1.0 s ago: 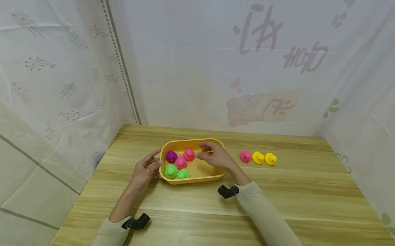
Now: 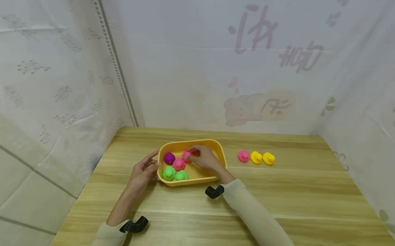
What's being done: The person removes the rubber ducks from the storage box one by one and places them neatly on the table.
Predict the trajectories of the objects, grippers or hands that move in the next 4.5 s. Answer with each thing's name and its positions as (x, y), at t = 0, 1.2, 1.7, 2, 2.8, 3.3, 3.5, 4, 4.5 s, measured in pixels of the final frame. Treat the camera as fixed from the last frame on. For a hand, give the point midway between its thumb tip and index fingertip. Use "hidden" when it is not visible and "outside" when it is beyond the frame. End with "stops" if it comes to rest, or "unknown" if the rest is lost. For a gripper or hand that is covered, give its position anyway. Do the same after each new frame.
pink rubber duck: (187, 156) (192, 157) (198, 157) (203, 156) (216, 153) (224, 150) (229, 149) (239, 147) (251, 145)
right hand: (181, 156) (184, 156) (191, 155) (197, 154) (211, 150) (220, 148) (225, 147) (237, 144) (250, 144)

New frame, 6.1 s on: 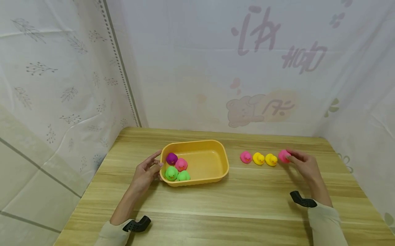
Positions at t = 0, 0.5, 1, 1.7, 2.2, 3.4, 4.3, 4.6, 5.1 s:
right hand: (283, 153) (282, 156) (282, 156) (280, 152) (271, 148) (235, 148) (206, 151) (199, 153) (191, 154)

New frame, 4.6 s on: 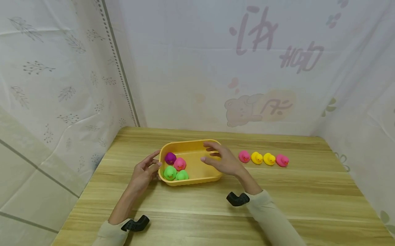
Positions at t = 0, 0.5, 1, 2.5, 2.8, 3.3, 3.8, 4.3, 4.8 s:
pink rubber duck: (180, 164) (180, 164) (180, 164) (179, 163) (181, 163) (184, 162) (188, 162) (194, 160) (203, 158)
right hand: (197, 152) (189, 154) (181, 157) (172, 165) (174, 164) (176, 162) (180, 162) (188, 160) (196, 158)

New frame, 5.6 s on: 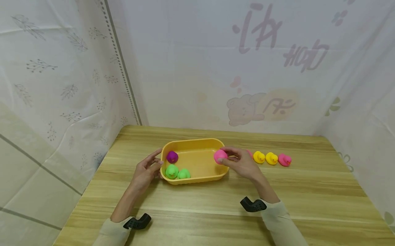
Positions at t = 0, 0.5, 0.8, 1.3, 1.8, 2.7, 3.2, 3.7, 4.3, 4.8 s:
pink rubber duck: (220, 156) (232, 157) (237, 159) (243, 164) (247, 170) stops
right hand: (215, 156) (226, 156) (232, 157) (240, 163) (243, 168) (245, 166) (239, 161) (227, 158) (211, 159) (196, 162)

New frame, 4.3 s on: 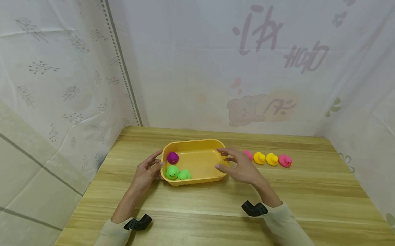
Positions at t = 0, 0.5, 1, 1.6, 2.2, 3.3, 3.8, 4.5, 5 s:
green rubber duck: (185, 176) (185, 176) (185, 176) (185, 176) (184, 176) (191, 168) (195, 164) (203, 161) (213, 160)
right hand: (211, 159) (197, 163) (184, 168) (177, 176) (177, 178) (183, 168) (187, 162) (197, 159) (208, 158)

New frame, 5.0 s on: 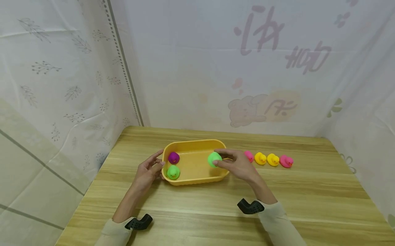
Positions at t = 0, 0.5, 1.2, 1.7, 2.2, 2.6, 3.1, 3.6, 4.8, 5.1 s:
green rubber duck: (214, 160) (229, 157) (247, 158) (259, 160) (264, 166) (264, 172) stops
right hand: (209, 158) (224, 156) (243, 156) (255, 159) (260, 164) (259, 170) (260, 170) (263, 166) (232, 160) (222, 161)

